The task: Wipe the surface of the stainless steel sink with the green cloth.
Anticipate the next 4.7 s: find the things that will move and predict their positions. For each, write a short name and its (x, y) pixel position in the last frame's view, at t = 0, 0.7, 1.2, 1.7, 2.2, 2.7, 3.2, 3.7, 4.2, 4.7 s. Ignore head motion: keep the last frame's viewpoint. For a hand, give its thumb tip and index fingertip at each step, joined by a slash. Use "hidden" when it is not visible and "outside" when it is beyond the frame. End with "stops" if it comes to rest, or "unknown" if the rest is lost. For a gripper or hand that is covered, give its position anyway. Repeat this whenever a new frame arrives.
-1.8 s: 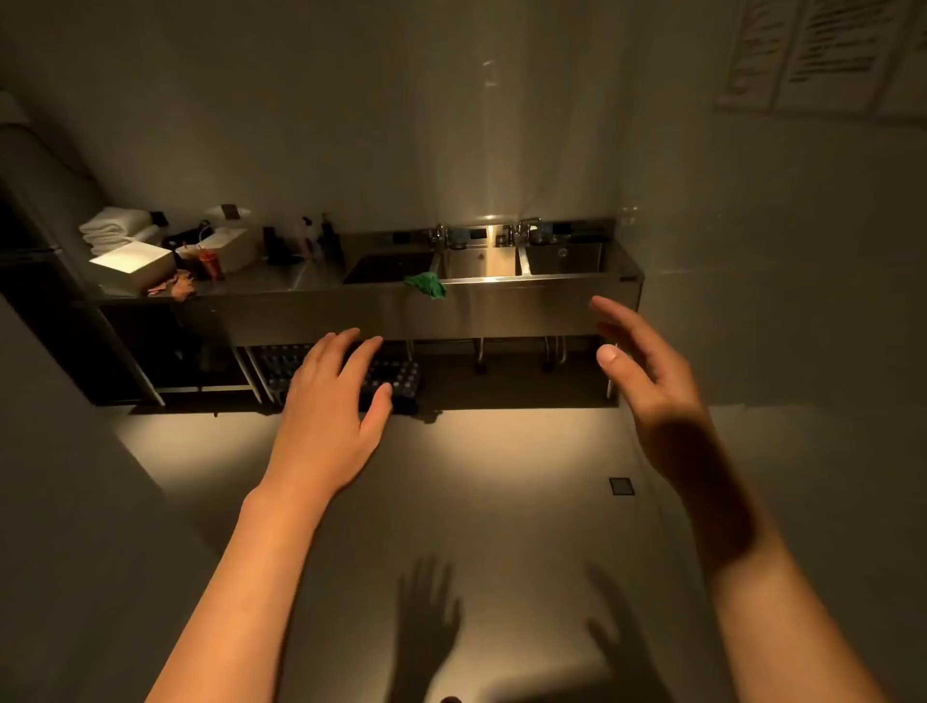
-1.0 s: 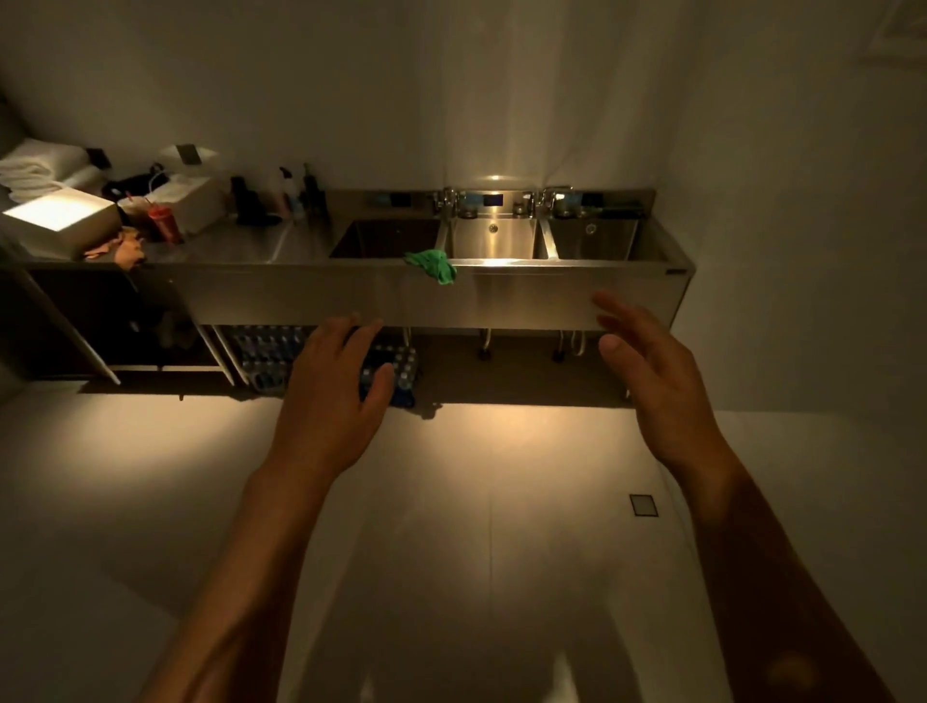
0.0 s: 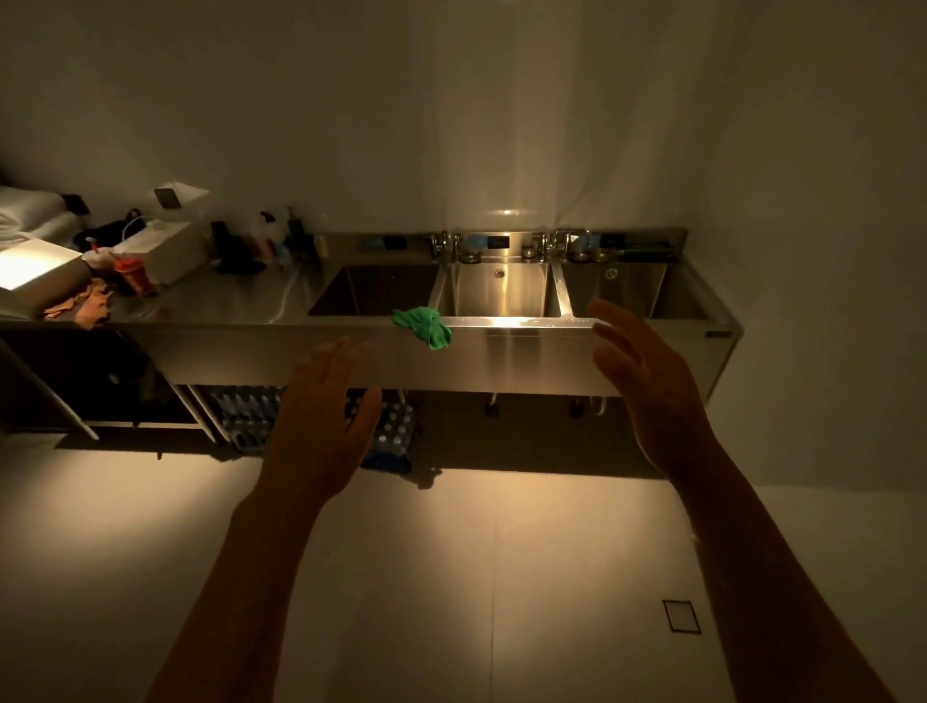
left hand: (376, 387)/(362, 349) (442, 292)/(423, 272) (416, 242)/(407, 226) (384, 218)/(381, 210) (372, 224)/(369, 219) (373, 238)/(367, 232) (374, 264)/(369, 261) (386, 304)/(380, 304) (393, 320)/(388, 315) (413, 321)/(408, 319)
right hand: (594, 349)/(591, 303) (585, 240)/(578, 218) (519, 205)/(518, 189) (459, 190)/(461, 181) (441, 188)/(439, 184) (432, 209)/(428, 203) (415, 253)/(414, 248) (400, 319)/(399, 305) (404, 323)/(404, 311) (437, 326)/(430, 317)

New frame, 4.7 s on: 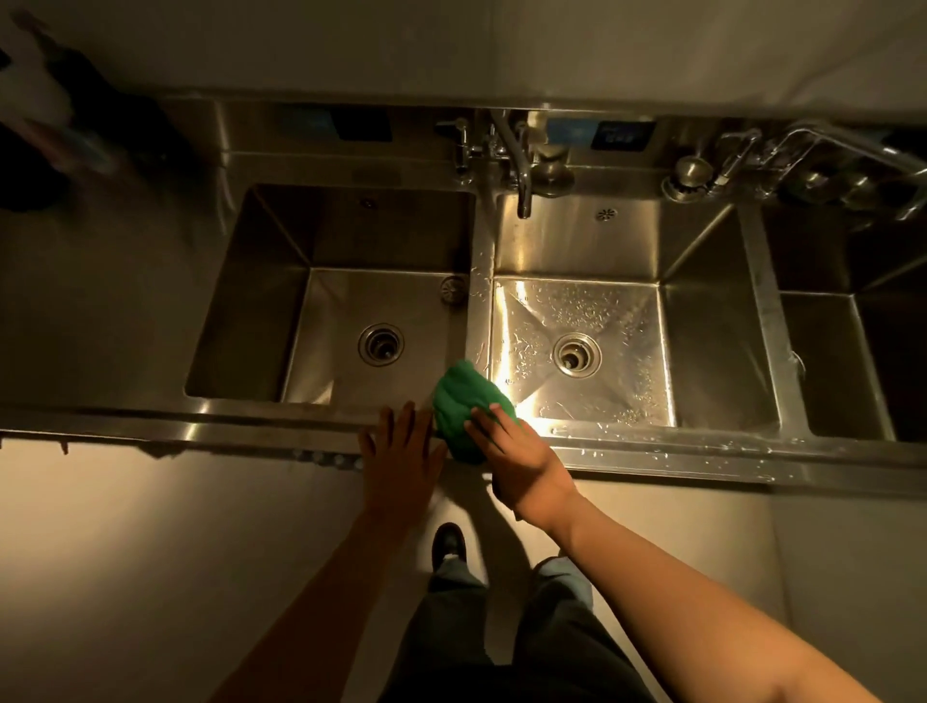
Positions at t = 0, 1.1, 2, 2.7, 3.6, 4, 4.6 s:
green cloth: (468, 406) (734, 436) (756, 399) (757, 382) (737, 268) (746, 326) (733, 374)
left hand: (441, 446)/(426, 415) (620, 458)/(596, 425) (651, 445)/(641, 408) (703, 424)/(685, 393) (686, 394)/(666, 369) (688, 397)/(666, 374) (633, 393)/(612, 366)
right hand: (505, 482)/(481, 431) (761, 459)/(753, 425) (805, 421)/(793, 358) (779, 378)/(784, 341) (746, 259)/(756, 225) (757, 325)/(763, 287) (747, 374)/(751, 355)

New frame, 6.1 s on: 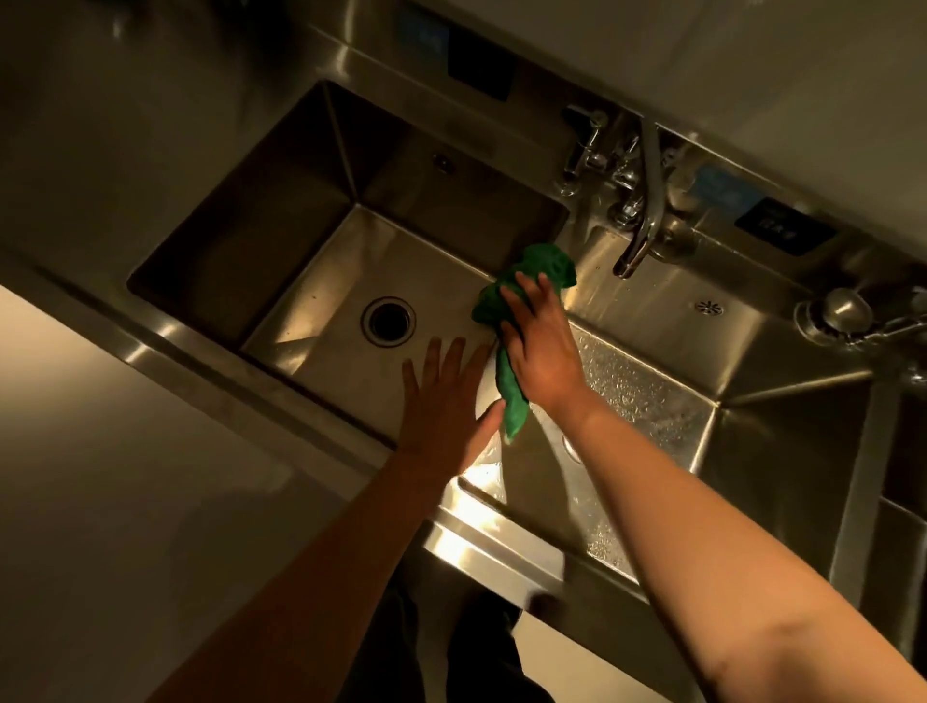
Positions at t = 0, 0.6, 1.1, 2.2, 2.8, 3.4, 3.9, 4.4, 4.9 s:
green cloth: (519, 312) (556, 246) (542, 294) (565, 390) (535, 342) (517, 401) (560, 327) (517, 385) (558, 379)
left hand: (499, 403)/(479, 348) (517, 372)/(497, 320) (511, 405)/(481, 359) (518, 355)/(529, 321) (523, 352)/(535, 319) (514, 356)/(532, 319) (521, 354)/(531, 320) (509, 357)/(527, 321) (510, 355)/(533, 316)
right hand: (508, 321)/(509, 290) (553, 247)/(555, 220) (542, 324)/(546, 290) (598, 377)/(594, 362) (549, 311)/(562, 295) (499, 399)/(523, 366) (527, 347)/(558, 310) (518, 382)/(529, 359) (560, 375)/(568, 335)

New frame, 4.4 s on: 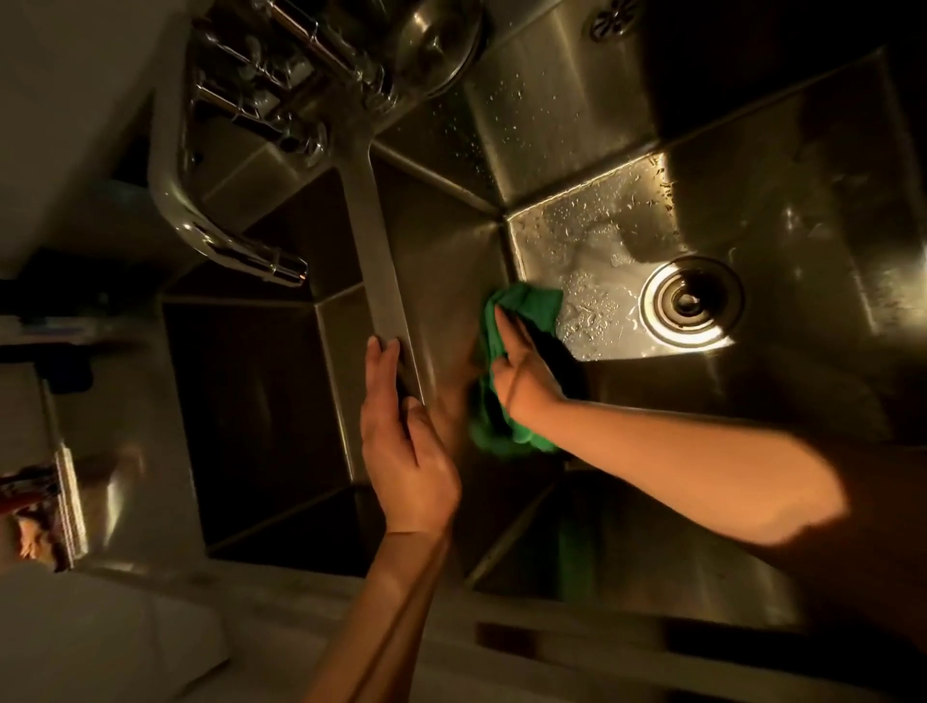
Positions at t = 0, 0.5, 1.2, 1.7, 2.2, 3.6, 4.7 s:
green cloth: (519, 355) (515, 342) (464, 181) (532, 175) (661, 82) (729, 77) outside
left hand: (407, 405)/(391, 348) (406, 404)/(384, 341) (446, 395)/(399, 350) (453, 383)/(395, 323) (487, 326)/(427, 264) (495, 324)/(436, 263) (477, 336)/(425, 276)
right hand: (514, 355)/(510, 312) (512, 335)/(477, 283) (512, 201)/(478, 209) (593, 170)/(536, 194) (762, 53)/(666, 89) (824, 82)/(728, 92) outside

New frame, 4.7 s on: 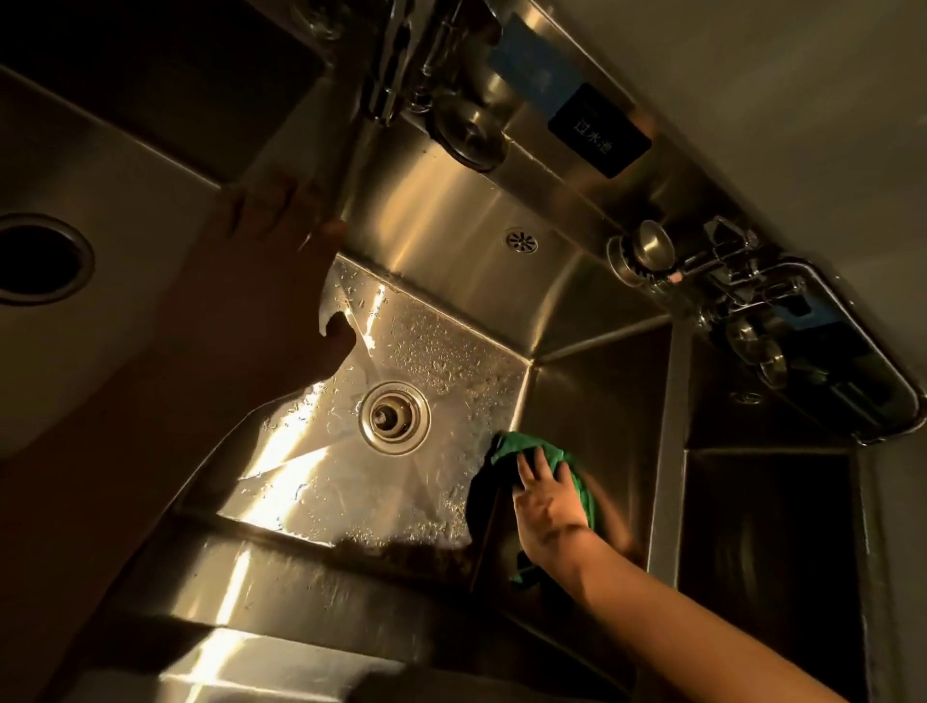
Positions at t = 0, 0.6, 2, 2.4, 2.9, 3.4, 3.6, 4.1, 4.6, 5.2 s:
green cloth: (536, 478) (563, 448) (566, 497) (586, 396) (501, 548) (573, 592) (577, 487) (413, 562) (292, 563) (303, 521)
left hand: (343, 310)/(330, 223) (461, 551)/(457, 478) (486, 638)/(432, 591) (472, 625)/(405, 623) (470, 628)/(399, 625) (485, 613)/(431, 587) (462, 570)/(448, 573) (277, 558)/(275, 533) (240, 523)/(277, 450) (245, 529)/(250, 487)
right hand: (520, 521)/(515, 478) (547, 473)/(543, 445) (554, 526)/(547, 492) (565, 437)/(570, 401) (514, 581)/(503, 553) (578, 594)/(555, 567) (567, 536)/(566, 496) (421, 560)/(389, 523) (341, 595)/(309, 537) (255, 575)/(222, 535)

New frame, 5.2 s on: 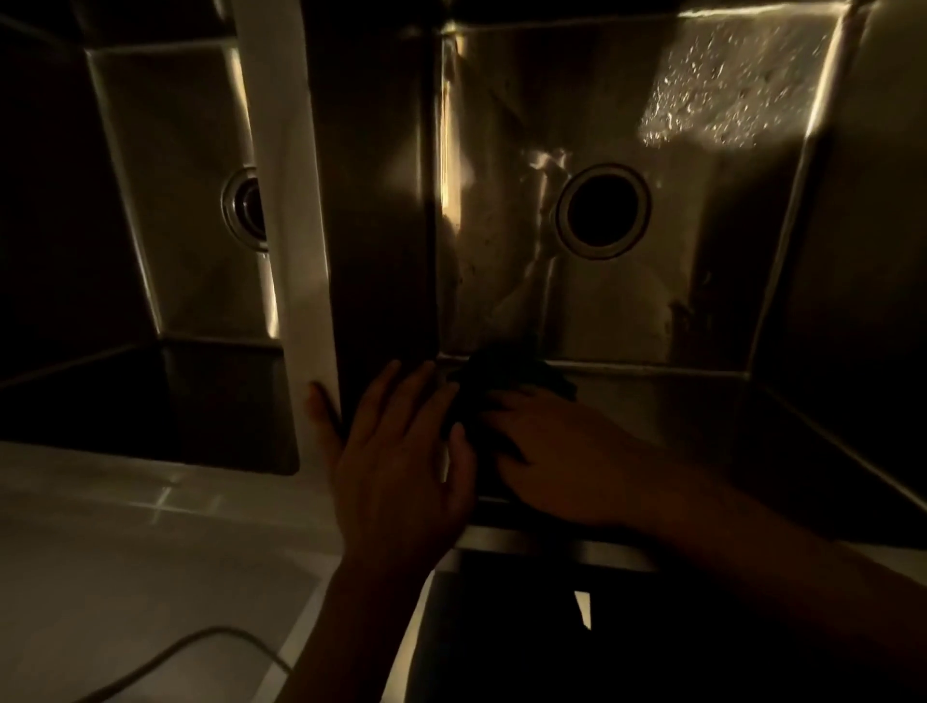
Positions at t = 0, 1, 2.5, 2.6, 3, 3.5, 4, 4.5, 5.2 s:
green cloth: (507, 391) (678, 404) (683, 388) (712, 402) (724, 430) (594, 430) (486, 222) (453, 214) (481, 177)
right hand: (478, 448)/(450, 412) (670, 425)/(671, 413) (673, 411)/(677, 405) (703, 418)/(708, 416) (707, 442)/(705, 424) (595, 430)/(583, 415) (492, 301)/(481, 239) (541, 302)/(517, 277) (472, 226)/(492, 153)

